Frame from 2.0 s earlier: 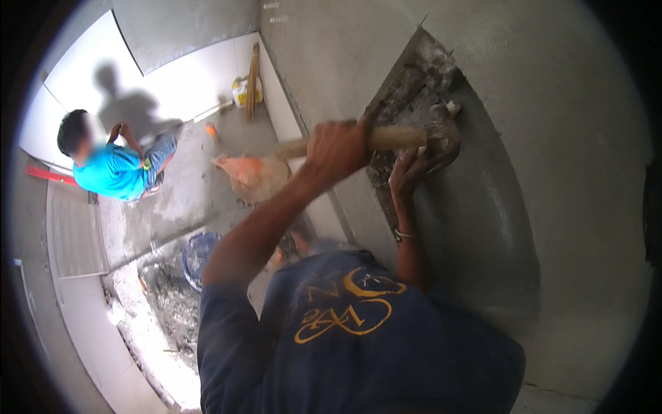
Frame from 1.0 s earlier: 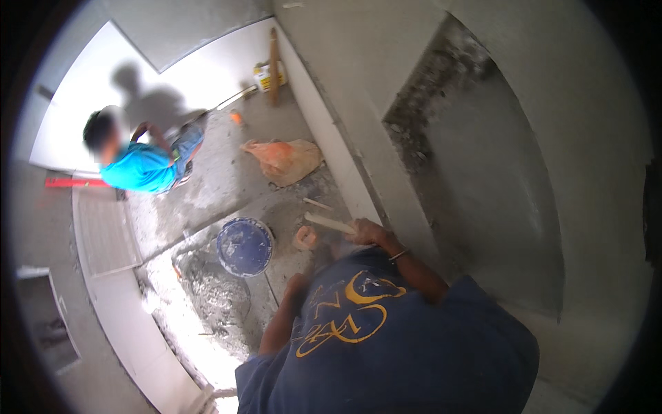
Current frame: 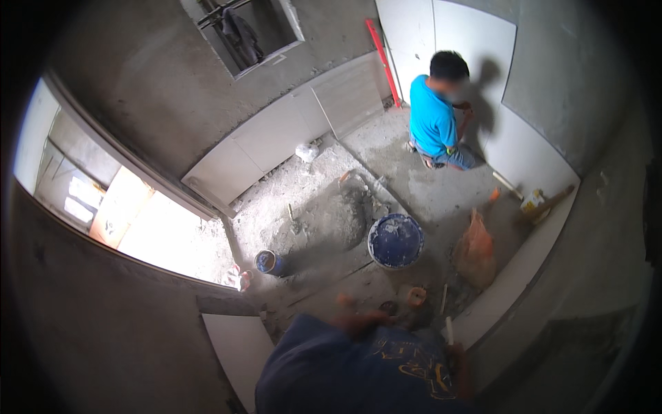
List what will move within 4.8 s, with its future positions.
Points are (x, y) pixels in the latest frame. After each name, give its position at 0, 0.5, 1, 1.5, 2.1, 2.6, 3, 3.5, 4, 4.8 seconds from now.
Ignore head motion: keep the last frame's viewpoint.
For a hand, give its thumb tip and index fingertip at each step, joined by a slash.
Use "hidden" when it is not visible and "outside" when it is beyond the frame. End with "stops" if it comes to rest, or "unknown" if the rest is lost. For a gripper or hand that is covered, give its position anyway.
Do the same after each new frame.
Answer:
short cream plastic pipe chisel holder: (450, 334) (458, 321) (446, 326) (450, 328) (453, 329) (448, 330) (448, 331) (448, 331) (452, 326) (460, 314)
right hand: (444, 344)/(448, 349) (452, 338)/(455, 334) (443, 336)/(446, 335) (443, 331)/(449, 331) (448, 337)/(450, 335) (447, 338)/(450, 338) (447, 338)/(449, 337) (446, 339)/(450, 336) (449, 334)/(455, 333) (454, 324)/(453, 324)

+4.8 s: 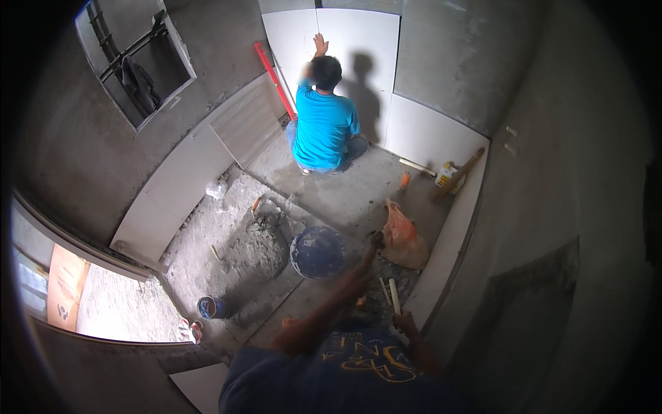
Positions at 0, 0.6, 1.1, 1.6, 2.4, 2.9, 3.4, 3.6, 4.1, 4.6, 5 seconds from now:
wooden-handled claw hammer: (364, 268) (385, 255) (359, 237) (383, 258) (391, 279) (393, 283) (377, 280) (383, 282) (386, 287) (398, 289) (441, 283)
short cream plastic pipe chisel holder: (396, 302) (423, 294) (411, 272) (433, 278) (456, 306) (457, 306) (445, 307) (449, 316) (473, 316) (507, 312) (530, 306)
left hand: (372, 279)/(371, 280) (388, 266)/(385, 264) (364, 249)/(362, 252) (376, 272)/(376, 275) (389, 299)/(379, 300) (389, 303)/(383, 302) (367, 304)/(367, 304) (374, 302)/(371, 306) (372, 305)/(368, 306) (386, 300)/(386, 296) (427, 294)/(437, 285)
right hand: (394, 314)/(394, 313) (410, 306)/(413, 308) (397, 283)/(399, 289) (416, 291)/(417, 290) (439, 322)/(445, 323) (442, 325)/(446, 325) (431, 325)/(439, 319) (436, 330)/(446, 327) (455, 327)/(465, 325) (484, 330)/(500, 327) (508, 323)/(525, 321)

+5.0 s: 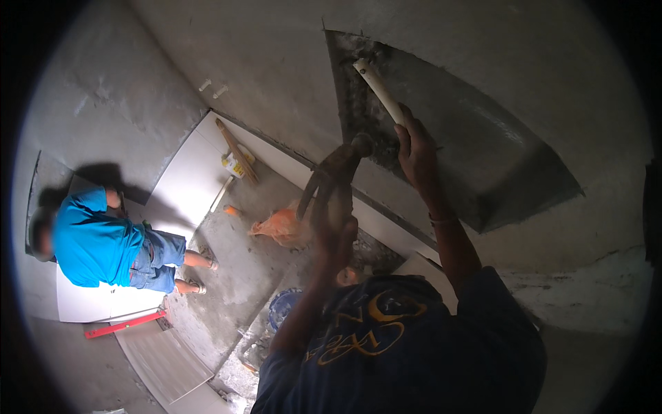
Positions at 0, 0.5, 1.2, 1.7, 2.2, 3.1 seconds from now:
wooden-handled claw hammer: (339, 201) (347, 194) (413, 166) (363, 113) (358, 98) (335, 79)
short cream plastic pipe chisel holder: (387, 99) (418, 103) (402, 93) (391, 81) (364, 67) (365, 60)
left hand: (349, 219)/(342, 205) (365, 203)/(351, 187) (399, 175)/(393, 152) (361, 122)/(351, 108) (360, 100)/(359, 90) (341, 83)/(330, 70)
right hand: (400, 127)/(402, 107) (414, 127)/(409, 116) (389, 122)/(392, 119) (382, 102)/(382, 104) (361, 84)/(360, 87) (364, 79)/(359, 86)

